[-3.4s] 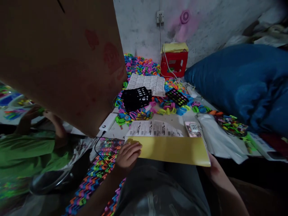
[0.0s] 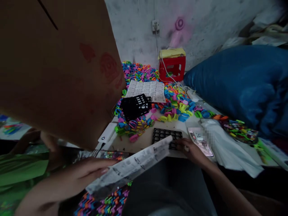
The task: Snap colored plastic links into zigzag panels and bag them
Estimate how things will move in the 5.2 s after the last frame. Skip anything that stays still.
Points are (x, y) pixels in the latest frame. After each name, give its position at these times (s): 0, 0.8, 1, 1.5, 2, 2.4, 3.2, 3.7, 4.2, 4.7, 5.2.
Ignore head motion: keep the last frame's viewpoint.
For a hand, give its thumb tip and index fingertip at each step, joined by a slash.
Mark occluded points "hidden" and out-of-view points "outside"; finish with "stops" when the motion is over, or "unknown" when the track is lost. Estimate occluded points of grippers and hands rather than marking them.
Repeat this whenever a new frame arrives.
white label sheet with yellow backing: (130, 168) (169, 183) (173, 185) (176, 191) (175, 190) (176, 182) (172, 177) stops
left hand: (110, 171)/(120, 164) (147, 145)/(148, 145) (148, 144)/(150, 146) (147, 147)/(150, 147) (145, 148)/(147, 155) (146, 152)/(148, 154) (156, 156)/(161, 143) (158, 156)/(164, 144) (160, 155)/(164, 146) (161, 158)/(167, 146) (161, 161)/(169, 149)
right hand: (181, 146)/(176, 143) (169, 149)/(165, 146) (154, 148)/(151, 139) (150, 156)/(146, 148) (150, 175)/(151, 172) (179, 155)/(178, 150) (163, 133)/(157, 132) (163, 134)/(158, 132) (161, 142)/(156, 137) (161, 133)/(159, 127) (159, 134)/(156, 129)

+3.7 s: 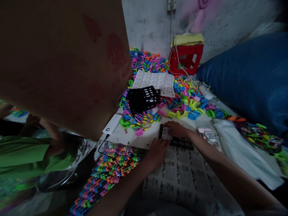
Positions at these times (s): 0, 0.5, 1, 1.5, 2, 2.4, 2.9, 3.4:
black plastic grid panel: (176, 139) (176, 139) (176, 139) (176, 139) (177, 134) (177, 132) (166, 123) (145, 97)
left hand: (164, 153)/(171, 142) (166, 152)/(171, 143) (167, 156)/(175, 144) (167, 159)/(175, 147) (165, 151)/(169, 141) (164, 135)/(163, 123) (172, 138)/(164, 119) (142, 98)/(145, 89)
right hand: (170, 131)/(165, 128) (168, 140)/(163, 133) (168, 130)/(166, 123) (166, 131)/(163, 125) (174, 149)/(171, 138) (178, 143)/(175, 132) (172, 140)/(169, 128) (185, 156)/(179, 146)

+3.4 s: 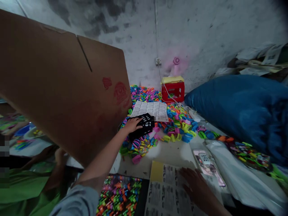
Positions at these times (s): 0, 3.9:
white label sheet with yellow backing: (180, 192) outside
left hand: (141, 125)/(142, 118) outside
right hand: (185, 184)/(178, 173) (169, 180)/(168, 181)

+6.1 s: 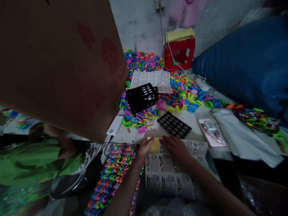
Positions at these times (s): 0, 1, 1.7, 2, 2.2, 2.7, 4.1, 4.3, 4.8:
black plastic grid panel: (174, 125) (173, 123) (172, 124) (171, 124) (170, 124) (169, 124) (170, 131) (169, 134) (176, 136)
left hand: (155, 137)/(156, 142) (177, 142)/(177, 135) (176, 143)/(175, 136) (175, 142)/(175, 134) (174, 142)/(175, 134) (170, 133)/(164, 123) (172, 147)/(168, 135) (175, 166)/(170, 145) (165, 168)/(170, 160)
right hand: (169, 147)/(160, 142) (172, 120)/(171, 116) (171, 120)/(168, 115) (172, 123)/(166, 119) (171, 124)/(166, 119) (170, 126)/(166, 119) (171, 139)/(174, 125) (169, 144)/(171, 128) (172, 147)/(168, 137)

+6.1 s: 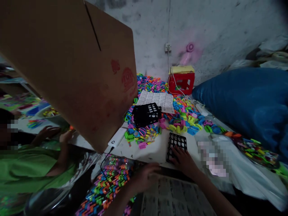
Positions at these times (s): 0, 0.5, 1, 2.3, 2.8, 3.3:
stack of black grid panels: (147, 115) (146, 115) (145, 113) (194, 103) (191, 103) (196, 102)
left hand: (156, 177)/(159, 169) (149, 122)/(149, 108) (144, 120)/(143, 106) (198, 107)/(196, 96) (194, 99)/(192, 94) (180, 159)/(179, 161)
right hand: (172, 158)/(171, 148) (156, 120)/(153, 120) unknown

